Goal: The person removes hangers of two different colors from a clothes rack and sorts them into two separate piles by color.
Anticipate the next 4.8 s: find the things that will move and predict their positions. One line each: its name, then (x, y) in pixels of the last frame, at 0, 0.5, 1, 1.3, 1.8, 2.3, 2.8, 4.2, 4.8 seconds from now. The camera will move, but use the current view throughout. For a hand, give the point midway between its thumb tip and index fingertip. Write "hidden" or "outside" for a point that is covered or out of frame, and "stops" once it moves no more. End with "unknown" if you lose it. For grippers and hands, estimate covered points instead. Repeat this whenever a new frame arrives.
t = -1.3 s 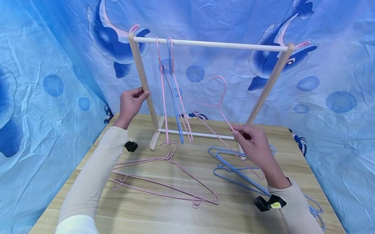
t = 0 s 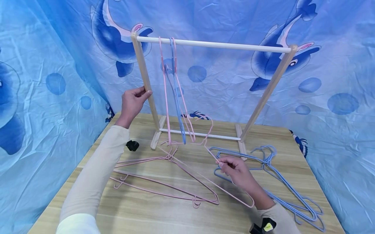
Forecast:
pink wire hanger: (206, 161) (191, 167) (173, 172) (167, 172) (166, 172) (166, 172) stops
right hand: (216, 165) (203, 171) (185, 175) (178, 174) (177, 174) (179, 172) (179, 174) (202, 142) (197, 112)

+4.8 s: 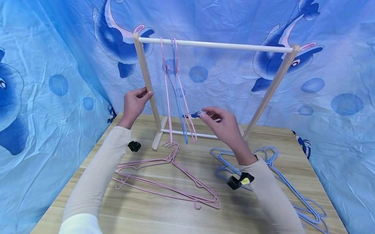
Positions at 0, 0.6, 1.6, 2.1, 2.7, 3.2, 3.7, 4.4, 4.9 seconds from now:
pink wire hanger: (183, 96) (183, 96) (186, 92) (190, 89) (201, 90) (209, 93) (216, 106) (218, 130) (213, 148)
right hand: (198, 113) (182, 96) (181, 93) (186, 91) (200, 95) (210, 98) (219, 112) (225, 136) (224, 152)

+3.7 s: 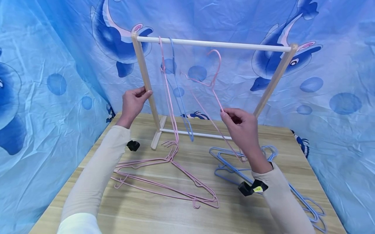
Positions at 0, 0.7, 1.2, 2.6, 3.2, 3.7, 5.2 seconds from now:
pink wire hanger: (215, 106) (217, 130) (212, 148) (179, 170) (167, 172) stops
right hand: (218, 112) (223, 135) (222, 151) (191, 173) (178, 173) (176, 174) (179, 172)

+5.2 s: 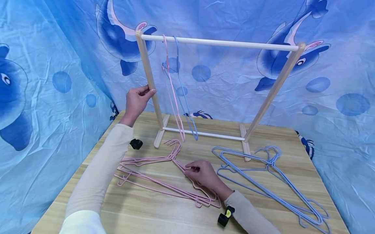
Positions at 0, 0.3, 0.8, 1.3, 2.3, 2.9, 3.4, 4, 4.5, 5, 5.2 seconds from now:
blue wire hanger: (183, 93) (183, 93) (183, 93) (183, 93) (183, 93) (186, 91) (188, 88) (198, 85) (211, 92) (225, 106) (231, 113)
right hand: (181, 172) (190, 170) (208, 133) (196, 105) (180, 94) (189, 91) (190, 90) (205, 91) (220, 100) (238, 113) (246, 119)

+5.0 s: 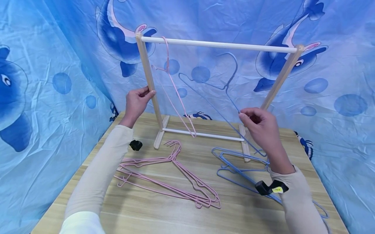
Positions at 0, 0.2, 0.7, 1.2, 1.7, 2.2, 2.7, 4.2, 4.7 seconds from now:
blue wire hanger: (224, 107) (231, 113) (252, 131) (268, 151) (271, 168) (272, 180) (272, 180) (272, 183) (272, 183)
right hand: (237, 113) (246, 119) (267, 134) (283, 154) (289, 171) (290, 181) (289, 182) (286, 171) (270, 134)

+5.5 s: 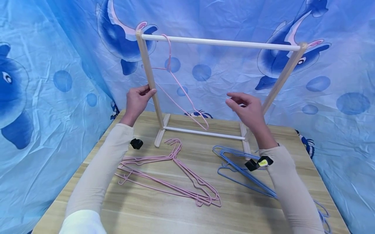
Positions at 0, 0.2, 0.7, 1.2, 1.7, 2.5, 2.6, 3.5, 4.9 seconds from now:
pink wire hanger: (174, 88) (174, 88) (174, 88) (174, 88) (174, 88) (180, 81) (181, 81) (198, 100) (191, 147)
right hand: (224, 97) (214, 92) (190, 90) (179, 94) (178, 93) (187, 87) (189, 88) (212, 107) (205, 150)

